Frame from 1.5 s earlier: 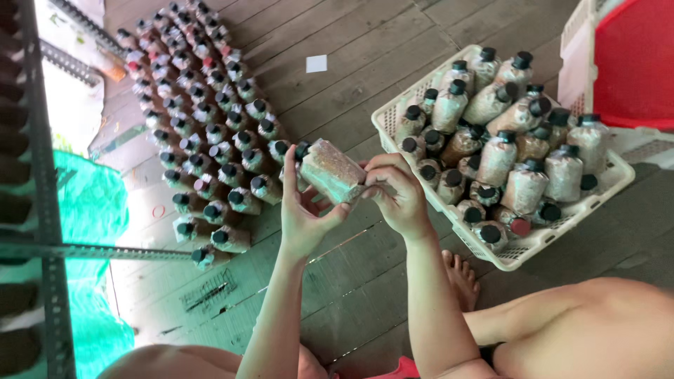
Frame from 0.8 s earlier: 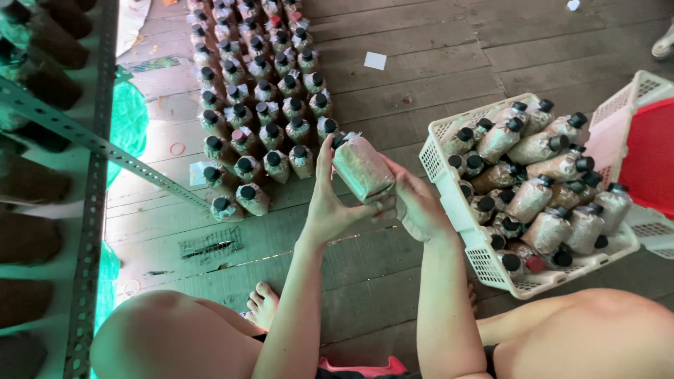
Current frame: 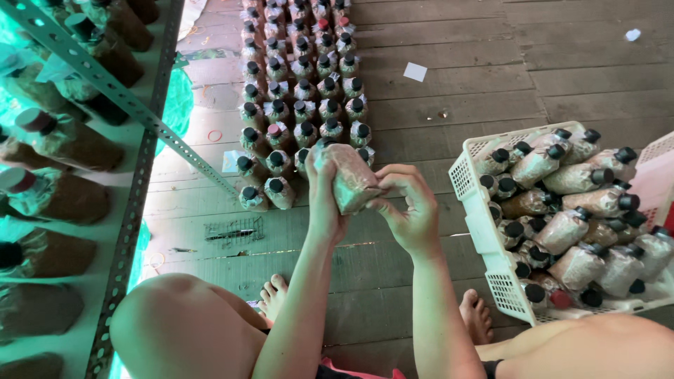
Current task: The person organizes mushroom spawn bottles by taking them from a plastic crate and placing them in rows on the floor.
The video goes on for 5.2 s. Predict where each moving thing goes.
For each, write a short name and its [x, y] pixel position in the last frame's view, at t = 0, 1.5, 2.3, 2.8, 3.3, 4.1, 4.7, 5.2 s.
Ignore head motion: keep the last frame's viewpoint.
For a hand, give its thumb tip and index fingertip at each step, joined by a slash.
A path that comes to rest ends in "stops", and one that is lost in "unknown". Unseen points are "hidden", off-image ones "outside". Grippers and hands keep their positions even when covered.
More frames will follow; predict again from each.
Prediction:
black-capped mushroom spawn bottle: [347, 176] [366, 231] [365, 237] [365, 239] [360, 232] [350, 227] [313, 196] [310, 196]
left hand: [327, 161]/[317, 145] [370, 227]/[362, 216] [365, 233]/[357, 224] [372, 231]/[363, 224] [359, 229]/[357, 218] [348, 256]/[299, 231] stops
right hand: [364, 201]/[380, 186] [368, 220]/[375, 217] [370, 231]/[374, 225] [364, 229]/[366, 229] [360, 228]/[366, 221] [347, 218]/[352, 212] [306, 185]/[312, 181] [304, 187]/[311, 183]

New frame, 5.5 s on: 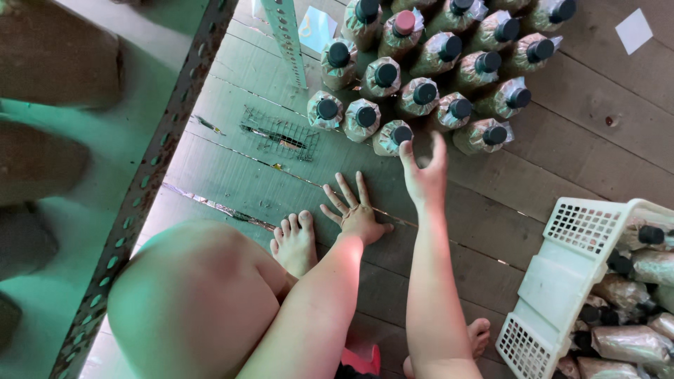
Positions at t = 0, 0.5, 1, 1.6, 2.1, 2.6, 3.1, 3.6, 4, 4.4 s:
black-capped mushroom spawn bottle: [632, 344] [632, 344] [632, 344] [632, 344] [632, 344] [645, 347] [661, 334] outside [570, 265] [540, 271]
left hand: [395, 230]/[357, 175] [397, 227]/[358, 170] [393, 232]/[358, 175] [379, 227]/[369, 202] [597, 342]/[613, 335] [648, 373]/outside outside outside [568, 276]/[542, 184] [571, 316]/[524, 182]
right hand: [405, 137]/[437, 129] [353, 129]/[365, 101] [362, 147]/[396, 111] [548, 289]/[549, 270] outside/[672, 355] [585, 353]/[578, 344] [637, 367]/[635, 356] outside outside/[649, 358] [582, 372]/[610, 354]

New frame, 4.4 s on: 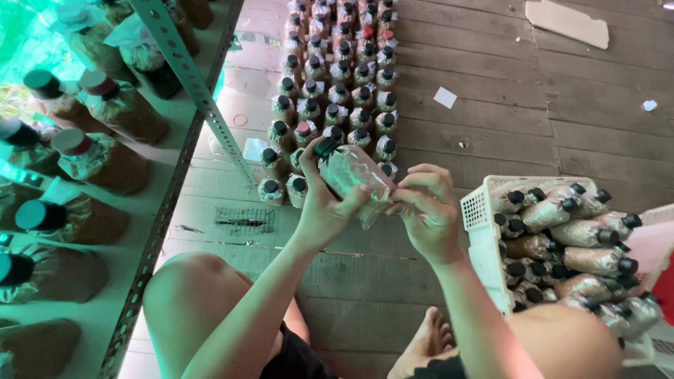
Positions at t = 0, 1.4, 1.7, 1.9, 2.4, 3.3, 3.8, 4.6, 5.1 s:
black-capped mushroom spawn bottle: [355, 179] [370, 194] [362, 184] [369, 189] [374, 193] [374, 197] stops
left hand: [366, 186]/[321, 141] [381, 201]/[342, 144] [358, 173]/[326, 154] [366, 180]/[335, 154] [371, 182]/[345, 159] [372, 185]/[348, 167] [372, 189]/[347, 173] [379, 192]/[349, 168] [381, 196]/[346, 163]
right hand: [382, 207]/[393, 197] [389, 213]/[381, 206] [387, 215]/[394, 202] [397, 216]/[407, 201] [403, 220]/[409, 209] [398, 225]/[405, 216] [398, 225]/[397, 220] [407, 233]/[404, 221] [409, 225]/[395, 192]

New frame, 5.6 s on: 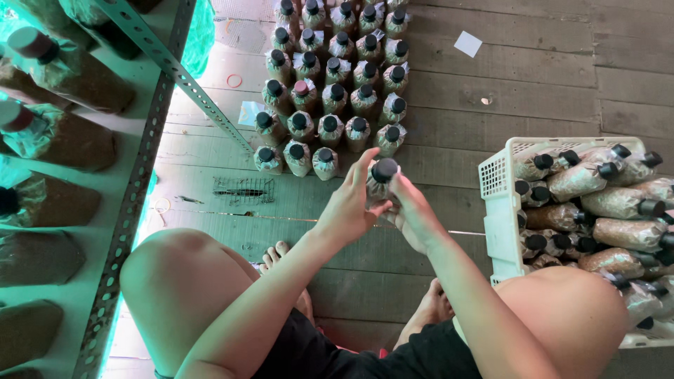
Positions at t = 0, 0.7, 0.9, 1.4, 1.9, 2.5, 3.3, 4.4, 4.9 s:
black-capped mushroom spawn bottle: [381, 181] [352, 217] [350, 220] [359, 196] [359, 174] [355, 170] stops
black-capped mushroom spawn bottle: [612, 281] [612, 281] [612, 281] [612, 281] [612, 281] [612, 281] [612, 281] [651, 296] [607, 243]
left hand: [389, 204]/[376, 149] [364, 215]/[354, 205] [361, 220]/[347, 211] [363, 198]/[353, 189] [367, 182]/[353, 168] [367, 181]/[348, 165] [471, 244]/[467, 234] [651, 300]/[640, 260] [608, 228]/[596, 191]
right hand: [396, 174]/[379, 172] [357, 208]/[362, 202] [352, 214]/[357, 204] [365, 183]/[366, 179] [362, 164]/[370, 157] [355, 159]/[372, 159] [467, 214]/[479, 205] [601, 314]/[623, 306] [593, 257]/[586, 252]

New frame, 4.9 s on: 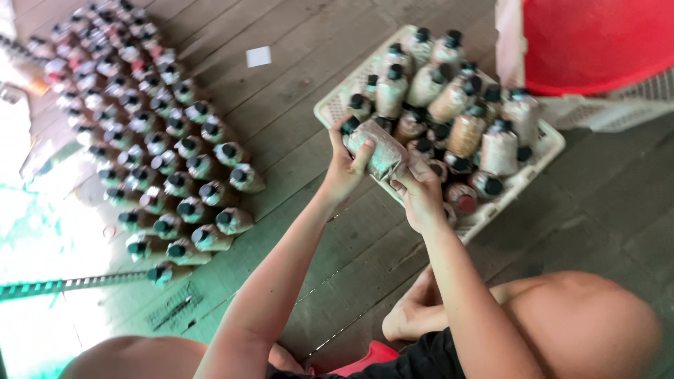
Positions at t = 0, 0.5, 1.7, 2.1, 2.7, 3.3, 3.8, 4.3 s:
black-capped mushroom spawn bottle: [375, 148] [274, 192] [275, 247] [279, 257] [277, 257] [273, 264] [279, 255] [279, 258]
left hand: [371, 136]/[352, 113] [275, 194]/[236, 179] [265, 246]/[265, 240] [273, 254]/[270, 256] [265, 256]/[276, 261] [259, 257]/[261, 251] [259, 250]/[265, 246] [263, 255]/[267, 249]
right hand: [395, 158]/[395, 156] [305, 199]/[301, 186] [258, 251]/[270, 239] [266, 259]/[266, 247] [264, 260]/[272, 246] [267, 257]/[264, 245] [267, 252]/[270, 246] [274, 255]/[277, 246]

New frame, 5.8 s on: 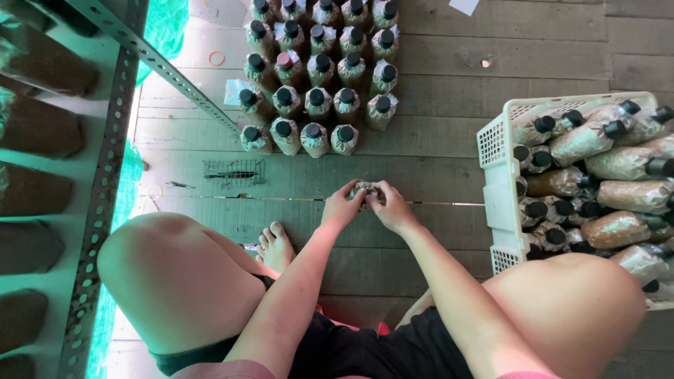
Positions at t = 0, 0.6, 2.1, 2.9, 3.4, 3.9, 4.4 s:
black-capped mushroom spawn bottle: [368, 195] [366, 194] [382, 143] [392, 155] stops
black-capped mushroom spawn bottle: [640, 261] [640, 261] [640, 261] [640, 261] [640, 272] [623, 274] [627, 234]
left hand: [364, 190]/[359, 182] [362, 190]/[357, 182] [387, 155]/[371, 136] [526, 254]/[536, 244] [663, 288]/outside [639, 298]/[652, 258] outside
right hand: [369, 197]/[369, 188] [369, 189]/[371, 180] [382, 136]/[392, 135] [557, 217]/[559, 211] [651, 295]/[645, 304] outside/[652, 305] [660, 283]/outside

